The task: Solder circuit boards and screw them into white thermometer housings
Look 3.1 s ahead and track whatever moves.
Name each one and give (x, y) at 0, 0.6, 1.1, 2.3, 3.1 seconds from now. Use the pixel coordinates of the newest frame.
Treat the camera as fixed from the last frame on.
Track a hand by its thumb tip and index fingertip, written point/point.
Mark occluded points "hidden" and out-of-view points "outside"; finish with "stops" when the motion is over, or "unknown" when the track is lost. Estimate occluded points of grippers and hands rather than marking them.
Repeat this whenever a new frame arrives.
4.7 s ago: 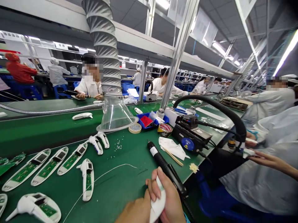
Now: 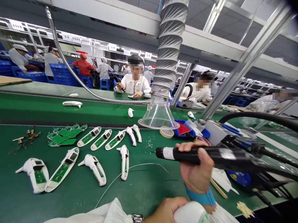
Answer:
black electric screwdriver: (210, 157) outside outside outside outside
right hand: (199, 148)/(196, 145) outside outside unknown

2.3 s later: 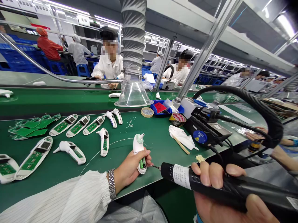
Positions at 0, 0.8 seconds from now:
black electric screwdriver: (228, 189) (201, 194)
right hand: (259, 198)/(230, 175) (216, 213)/(199, 189)

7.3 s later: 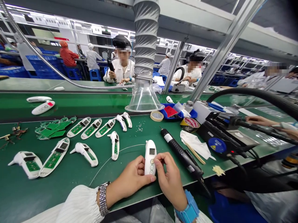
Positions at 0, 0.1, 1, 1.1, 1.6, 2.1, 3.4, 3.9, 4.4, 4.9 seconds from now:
white thermometer with display and round buttons: (150, 160) (150, 160) (149, 160) (149, 160) (146, 162) (145, 166) (143, 161) (143, 162) (143, 162) (144, 159)
bamboo tweezers: (195, 153) (195, 153) (195, 153) (195, 153) (195, 153) (190, 145) (176, 172) (172, 174) (172, 174) (171, 178)
left hand: (160, 179)/(152, 166) (159, 180)/(153, 165) (157, 174)/(153, 162) (157, 175)/(153, 161) (155, 167)/(149, 159) (155, 166)/(152, 164) (154, 169)/(148, 159) (155, 168)/(148, 161) (156, 168)/(148, 161) (157, 167)/(148, 162)
right hand: (158, 159)/(155, 163) (157, 160)/(155, 165) (164, 162)/(162, 168) (179, 164)/(177, 168) (220, 168)/(224, 172) (189, 144)/(196, 151) (155, 165)/(153, 164) (153, 166)/(151, 166) (153, 167)/(150, 166) (153, 168)/(148, 169)

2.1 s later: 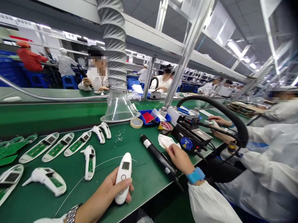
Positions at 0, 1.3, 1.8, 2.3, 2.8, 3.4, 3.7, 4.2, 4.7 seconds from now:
white thermometer with display and round buttons: (123, 178) (121, 173) (122, 173) (122, 173) (122, 170) (118, 173) (118, 172) (119, 173) (119, 175)
bamboo tweezers: (165, 147) (151, 177) (149, 179) (149, 180) (147, 184) (157, 168) (150, 166) (150, 168) (149, 169)
left hand: (133, 176)/(131, 174) (132, 179)/(128, 169) (133, 178)/(127, 171) (134, 178)/(127, 171) (135, 175)/(127, 173) (129, 175)/(125, 169) (129, 175)/(126, 168) (129, 169)/(125, 172) (122, 160)/(125, 171)
right hand: (164, 146)/(171, 151) (133, 174)/(131, 174) (131, 176)/(129, 176) (131, 177)/(128, 177) (130, 178)/(126, 180) (142, 160)/(138, 160) (137, 163)/(136, 164) (140, 164)/(138, 164) (135, 170)/(135, 169)

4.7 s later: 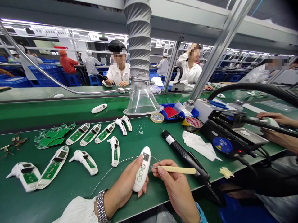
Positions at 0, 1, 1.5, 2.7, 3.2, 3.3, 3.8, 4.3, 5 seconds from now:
white thermometer with display and round buttons: (142, 168) (143, 169) (144, 169) (138, 162) (140, 160) (140, 160) (140, 160) (142, 161) (139, 162)
bamboo tweezers: (175, 169) (174, 184) (171, 189) (177, 161) (168, 167) (168, 167) (166, 167) (164, 169) (171, 159)
left hand: (145, 154)/(148, 166) (146, 156)/(149, 168) (146, 158)/(147, 170) (140, 150)/(143, 161) (141, 151)/(144, 160) (140, 151)/(144, 161) (142, 151)/(144, 161) (143, 151)/(144, 162) (140, 150)/(142, 162)
right hand: (159, 167)/(158, 165) (152, 174)/(149, 175) (151, 176)/(146, 177) (159, 150)/(157, 150) (148, 162)/(147, 163) (148, 163)/(146, 164) (148, 163)/(147, 165) (148, 164)/(144, 167) (159, 145)/(155, 145)

